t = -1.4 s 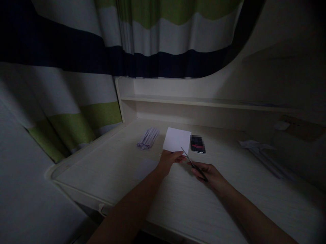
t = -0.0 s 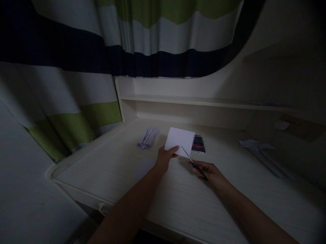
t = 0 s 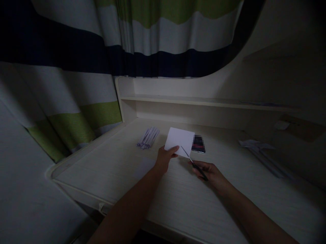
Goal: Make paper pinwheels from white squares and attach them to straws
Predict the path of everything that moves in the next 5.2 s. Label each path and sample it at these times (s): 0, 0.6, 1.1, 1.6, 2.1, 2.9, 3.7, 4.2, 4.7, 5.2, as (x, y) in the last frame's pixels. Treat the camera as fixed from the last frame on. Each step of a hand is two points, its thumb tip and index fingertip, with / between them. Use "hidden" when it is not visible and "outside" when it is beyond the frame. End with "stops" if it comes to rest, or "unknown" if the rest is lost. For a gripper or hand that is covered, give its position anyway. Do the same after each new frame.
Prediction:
white paper square: (180, 141) (180, 141) (181, 141) (175, 139) (192, 149) (192, 151) (193, 155) (192, 155) (173, 139) (176, 140)
black-handled scissors: (195, 165) (195, 165) (195, 165) (196, 163) (209, 158) (210, 158) (218, 154) (217, 156) (196, 164) (194, 166)
left hand: (178, 147)/(177, 144) (178, 148)/(177, 144) (179, 148)/(178, 145) (174, 145)/(173, 144) (185, 152)/(187, 152) (184, 153)/(185, 151) (191, 162)/(191, 158) (193, 163)/(192, 156) (181, 149)/(179, 145) (183, 151)/(181, 149)
right hand: (192, 169)/(188, 164) (192, 169)/(188, 164) (192, 169)/(188, 164) (193, 164)/(191, 161) (198, 160)/(202, 156) (201, 161)/(205, 154) (207, 156)/(211, 150) (207, 155)/(211, 150) (192, 168)/(189, 162) (191, 171)/(187, 165)

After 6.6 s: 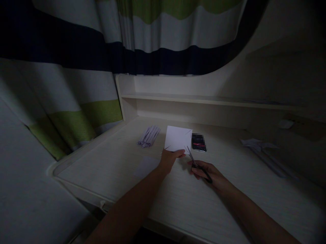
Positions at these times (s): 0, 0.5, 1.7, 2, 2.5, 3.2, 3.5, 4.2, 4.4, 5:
left hand: (186, 151)/(183, 148) (185, 150)/(183, 148) (187, 152)/(184, 149) (187, 152)/(184, 149) (187, 153)/(185, 151) (179, 146)/(179, 143) (179, 146)/(179, 143) (180, 147)/(180, 143) (179, 147)/(180, 143) (174, 143)/(173, 141)

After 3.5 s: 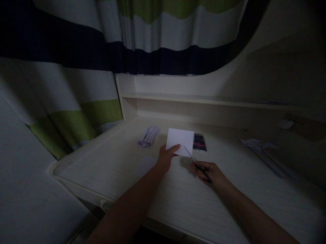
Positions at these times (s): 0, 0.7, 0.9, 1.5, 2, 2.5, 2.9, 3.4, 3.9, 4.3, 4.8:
white paper square: (181, 142) (181, 141) (181, 141) (174, 139) (174, 138) (178, 139) (180, 141) (180, 140) (180, 140) (180, 140) (164, 136)
black-handled scissors: (197, 165) (197, 165) (196, 165) (196, 164) (199, 156) (196, 161) stops
left hand: (179, 146)/(179, 143) (180, 147)/(180, 143) (179, 146)/(180, 143) (174, 143)/(173, 141) (174, 143)/(172, 139) (177, 144)/(177, 141) (180, 147)/(180, 142) (181, 147)/(180, 142) (180, 146)/(180, 143) (181, 146)/(180, 143) (166, 140)/(162, 138)
right hand: (192, 169)/(191, 168) (192, 170)/(191, 168) (192, 170)/(190, 168) (193, 166)/(193, 162) (200, 162)/(198, 157) (199, 166)/(196, 161) (198, 166)/(194, 162) stops

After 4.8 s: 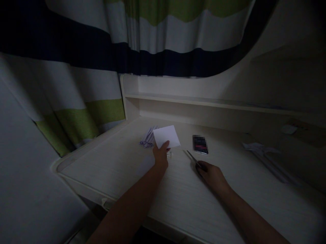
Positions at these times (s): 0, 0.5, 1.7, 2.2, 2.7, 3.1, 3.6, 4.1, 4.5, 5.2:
white paper square: (167, 137) (167, 139) (170, 140) (170, 141) (171, 141) (172, 141) (187, 147) (196, 155) (195, 160) (193, 159)
black-handled scissors: (196, 163) (196, 164) (186, 155) (187, 154) (187, 152) (189, 150) (190, 148) (191, 145) (192, 143) (192, 143)
left hand: (168, 141)/(165, 139) (167, 143)/(165, 141) (170, 144)/(168, 142) (170, 144)/(169, 142) (171, 145)/(169, 143) (173, 145)/(171, 143) (185, 152)/(184, 148) (190, 152)/(194, 152) (193, 160)/(193, 157) (193, 156)/(195, 155)
right hand: (197, 167)/(195, 164) (199, 166)/(199, 166) (188, 162)/(186, 156) (192, 163)/(190, 161) (186, 163)/(186, 158) (187, 162)/(186, 155) (205, 155)/(200, 153) (206, 158)/(206, 159) (208, 160)/(204, 155) (206, 166)/(199, 157)

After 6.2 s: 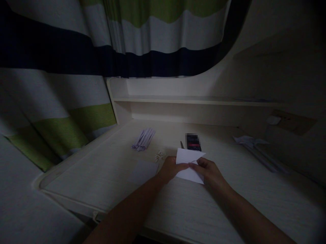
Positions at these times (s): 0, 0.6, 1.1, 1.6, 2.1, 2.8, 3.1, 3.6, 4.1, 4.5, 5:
white paper square: (190, 164) (189, 164) (191, 163) (190, 164) (190, 172) (188, 173) (188, 172) (188, 172) (188, 172) (188, 173) (190, 179)
left hand: (189, 165)/(189, 162) (188, 162)/(188, 164) (190, 165)/(190, 164) (188, 165)/(188, 164) (189, 173)/(189, 172) (187, 172)/(188, 169) (187, 171)/(188, 169) (188, 171)/(188, 169) (188, 168)/(188, 167) (188, 172)/(187, 171) (191, 180)/(188, 177)

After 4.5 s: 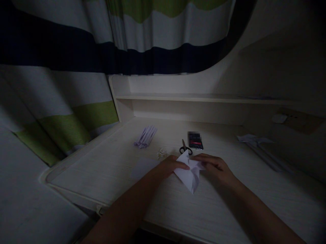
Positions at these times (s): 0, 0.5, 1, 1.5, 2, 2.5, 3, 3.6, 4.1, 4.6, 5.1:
white paper square: (190, 170) (191, 176) (191, 162) (191, 157) (190, 157) (189, 157) (190, 158) (190, 158) (189, 159) (190, 160) (192, 157)
left hand: (189, 169)/(189, 168) (192, 177)/(190, 175) (188, 158)/(188, 154) (191, 162)/(192, 158) (189, 162)/(190, 158) (189, 163)/(190, 159) (190, 162)/(191, 159) (189, 161)/(189, 158) (190, 160)/(189, 158) (190, 161)/(189, 158) (190, 161)/(192, 160)
right hand: (200, 162)/(191, 161) (193, 175)/(192, 174) (196, 164)/(194, 163) (193, 161)/(195, 161) (193, 161)/(192, 161) (192, 160)/(190, 159) (192, 161)/(189, 158) (191, 161)/(190, 160) (190, 163)/(188, 161) unknown

